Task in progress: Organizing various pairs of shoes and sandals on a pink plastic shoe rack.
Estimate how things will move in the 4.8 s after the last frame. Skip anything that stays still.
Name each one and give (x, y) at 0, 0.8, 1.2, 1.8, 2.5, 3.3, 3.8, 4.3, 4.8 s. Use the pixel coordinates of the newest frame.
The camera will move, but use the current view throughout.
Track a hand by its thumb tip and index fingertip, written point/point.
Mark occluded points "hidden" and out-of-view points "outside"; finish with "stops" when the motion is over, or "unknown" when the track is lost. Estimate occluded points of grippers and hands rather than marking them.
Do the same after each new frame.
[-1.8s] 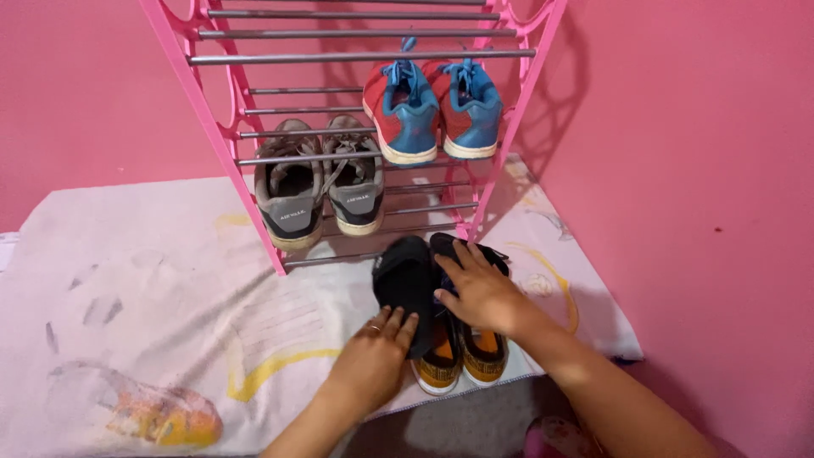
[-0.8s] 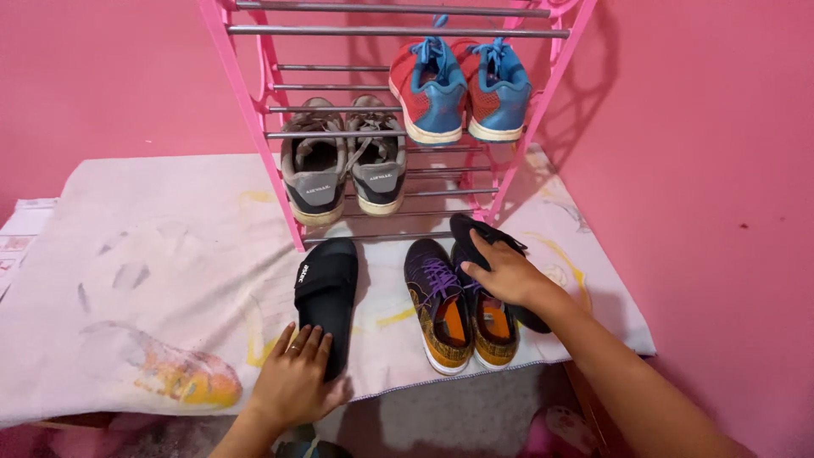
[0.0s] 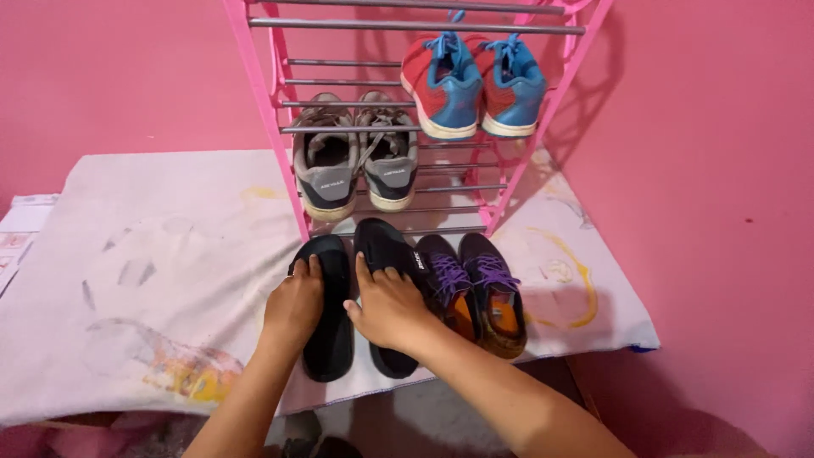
left hand: (309, 285)/(307, 257) (313, 290)/(314, 258) (324, 288)/(318, 253) (332, 292)/(332, 257) stops
right hand: (347, 306)/(363, 253) (339, 316)/(354, 263) (356, 337)/(371, 286) (353, 347)/(370, 295) (347, 314)/(359, 284) (349, 307)/(361, 261) stops

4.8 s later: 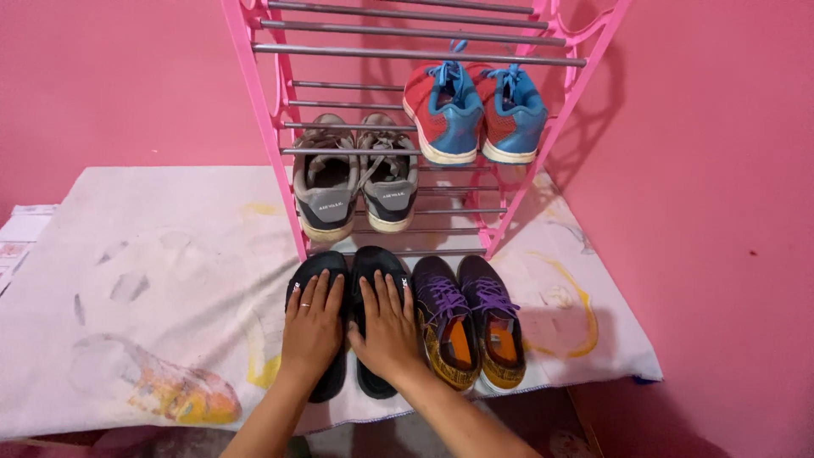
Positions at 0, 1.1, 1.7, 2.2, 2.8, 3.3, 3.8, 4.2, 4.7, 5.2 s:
black and orange sneaker with purple laces: (444, 321) (444, 321) (444, 321) (446, 317) (449, 321) (447, 320) (440, 264) (437, 234) (448, 252) (462, 325)
black and orange sneaker with purple laces: (492, 319) (492, 319) (492, 319) (500, 322) (461, 237) (465, 224) stops
left hand: (338, 311)/(337, 275) (344, 319)/(340, 272) (474, 394)/(476, 343) (473, 384)/(471, 353) (474, 387)/(472, 356) (472, 395)/(468, 356) (454, 327)/(461, 304) (445, 280)/(456, 251) (462, 296)/(466, 265) (481, 404)/(488, 372)
right hand: (353, 326)/(367, 278) (391, 323)/(397, 270) (497, 389)/(494, 323) (510, 391)/(503, 358) (456, 271)/(458, 248) (466, 265)/(469, 251) (470, 259)/(468, 230) (471, 258)/(469, 236) (471, 256)/(468, 238) (479, 262)/(477, 233)

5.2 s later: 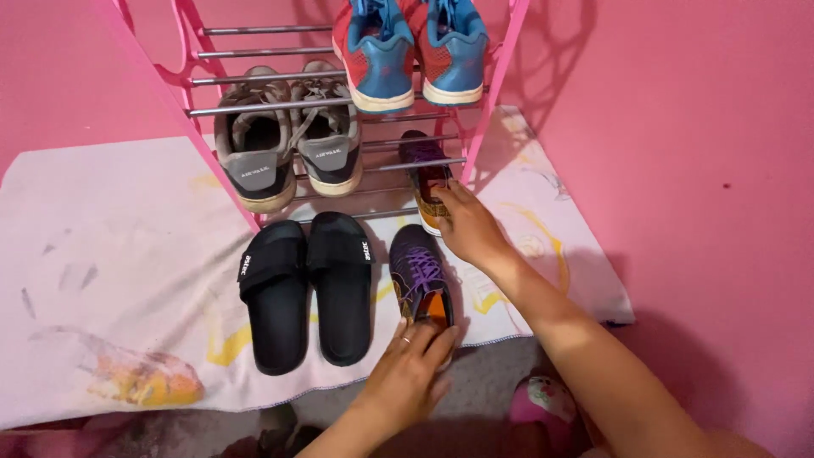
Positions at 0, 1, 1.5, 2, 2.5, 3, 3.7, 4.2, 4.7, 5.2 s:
black slide sandal: (276, 295) (274, 281) (310, 258) (382, 190) (389, 183) (388, 185) (388, 185) (388, 185) (387, 181) (289, 255)
left hand: (446, 366)/(452, 334) (311, 326)/(260, 289) (340, 319)/(293, 270) (413, 221)/(371, 196) (419, 221)/(381, 191) (367, 288)/(345, 247) (369, 289)/(346, 250) (374, 280)/(355, 238) (394, 222)/(396, 195) (290, 328)/(299, 280)
right hand: (444, 221)/(441, 190) (344, 369)/(341, 309) (342, 381)/(332, 338) (399, 315)/(404, 276) (401, 312)/(409, 269) (375, 305)/(381, 262) (377, 303)/(383, 277) (379, 303)/(387, 278) (395, 290)/(400, 274) (392, 290)/(397, 272)

